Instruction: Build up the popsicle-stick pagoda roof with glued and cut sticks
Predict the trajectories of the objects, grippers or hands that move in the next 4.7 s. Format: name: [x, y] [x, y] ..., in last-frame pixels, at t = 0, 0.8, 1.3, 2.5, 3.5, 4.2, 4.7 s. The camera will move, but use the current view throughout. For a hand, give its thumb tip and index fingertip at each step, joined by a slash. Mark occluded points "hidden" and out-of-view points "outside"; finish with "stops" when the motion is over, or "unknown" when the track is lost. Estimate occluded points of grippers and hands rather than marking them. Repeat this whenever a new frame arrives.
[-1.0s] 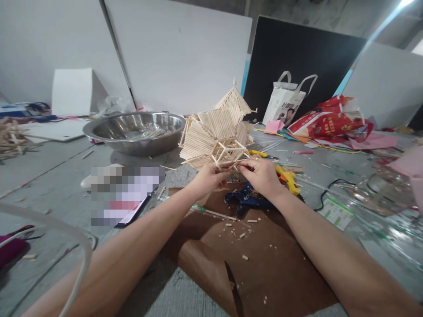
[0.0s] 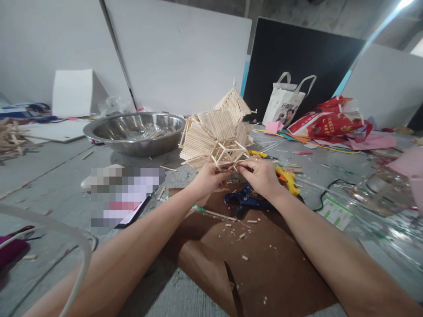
left hand: [233, 174]/[237, 166] [234, 171]/[236, 165] [232, 169]/[234, 163] [232, 166]/[235, 159] stops

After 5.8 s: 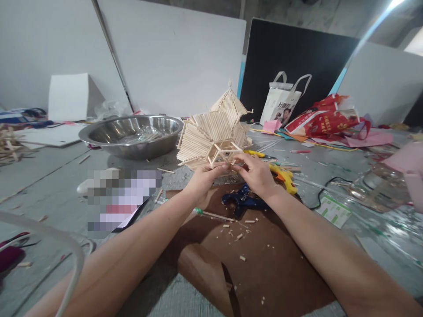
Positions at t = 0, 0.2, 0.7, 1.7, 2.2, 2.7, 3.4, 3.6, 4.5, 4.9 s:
right hand: [233, 168]/[232, 160] [233, 168]/[232, 160] [238, 168]/[239, 168] [238, 165]/[237, 166] [236, 167]/[234, 168] stops

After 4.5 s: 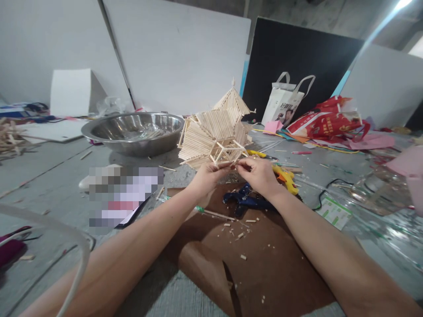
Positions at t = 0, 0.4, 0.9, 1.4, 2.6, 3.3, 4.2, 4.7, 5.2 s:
left hand: [235, 170]/[239, 164] [234, 170]/[239, 164] [233, 170]/[238, 164] [231, 171]/[235, 165] [229, 172]/[231, 172] [230, 172]/[231, 172] [230, 172]/[231, 172] [234, 170]/[236, 165] [231, 169]/[234, 163]
right hand: [239, 167]/[235, 166] [238, 167]/[235, 167] [239, 167]/[235, 166] [239, 166]/[235, 166] [238, 166]/[235, 166] [238, 167]/[235, 166] [238, 167]/[235, 166] [241, 161]/[238, 160] [245, 159]/[241, 158]

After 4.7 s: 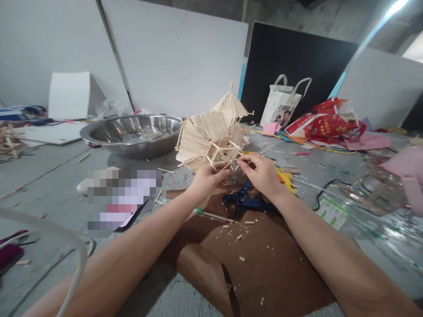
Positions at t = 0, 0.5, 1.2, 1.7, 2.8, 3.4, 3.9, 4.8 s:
left hand: [232, 172]/[234, 167] [230, 171]/[232, 165] [212, 165]/[216, 164] [220, 169]/[224, 166] [222, 170]/[226, 168] [223, 171]/[227, 169] [223, 171]/[226, 168] [217, 165]/[223, 162]
right hand: [239, 163]/[236, 162] [243, 161]/[239, 160] [235, 167]/[233, 160] [223, 165]/[217, 165] [222, 166]/[220, 169] stops

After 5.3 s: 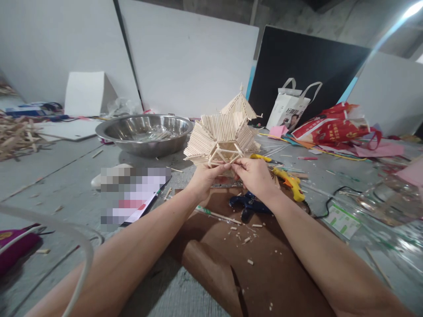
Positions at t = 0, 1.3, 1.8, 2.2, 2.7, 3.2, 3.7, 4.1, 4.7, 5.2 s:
right hand: [233, 165]/[229, 170] [232, 166]/[227, 168] [232, 167]/[226, 168] [232, 167]/[226, 166] [231, 166]/[227, 167] [232, 167]/[227, 167] [235, 165]/[232, 162] [242, 158]/[240, 154] [247, 158]/[243, 158] [273, 174]/[268, 174]

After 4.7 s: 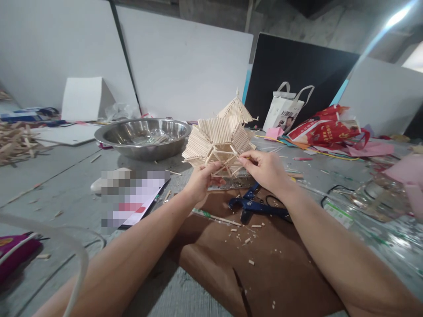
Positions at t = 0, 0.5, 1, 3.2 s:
yellow hot glue gun: hidden hidden [285, 181] [261, 183]
right hand: [243, 160]/[240, 160] [269, 175]/[265, 175] [287, 179]/[291, 181] [253, 191]/[252, 184]

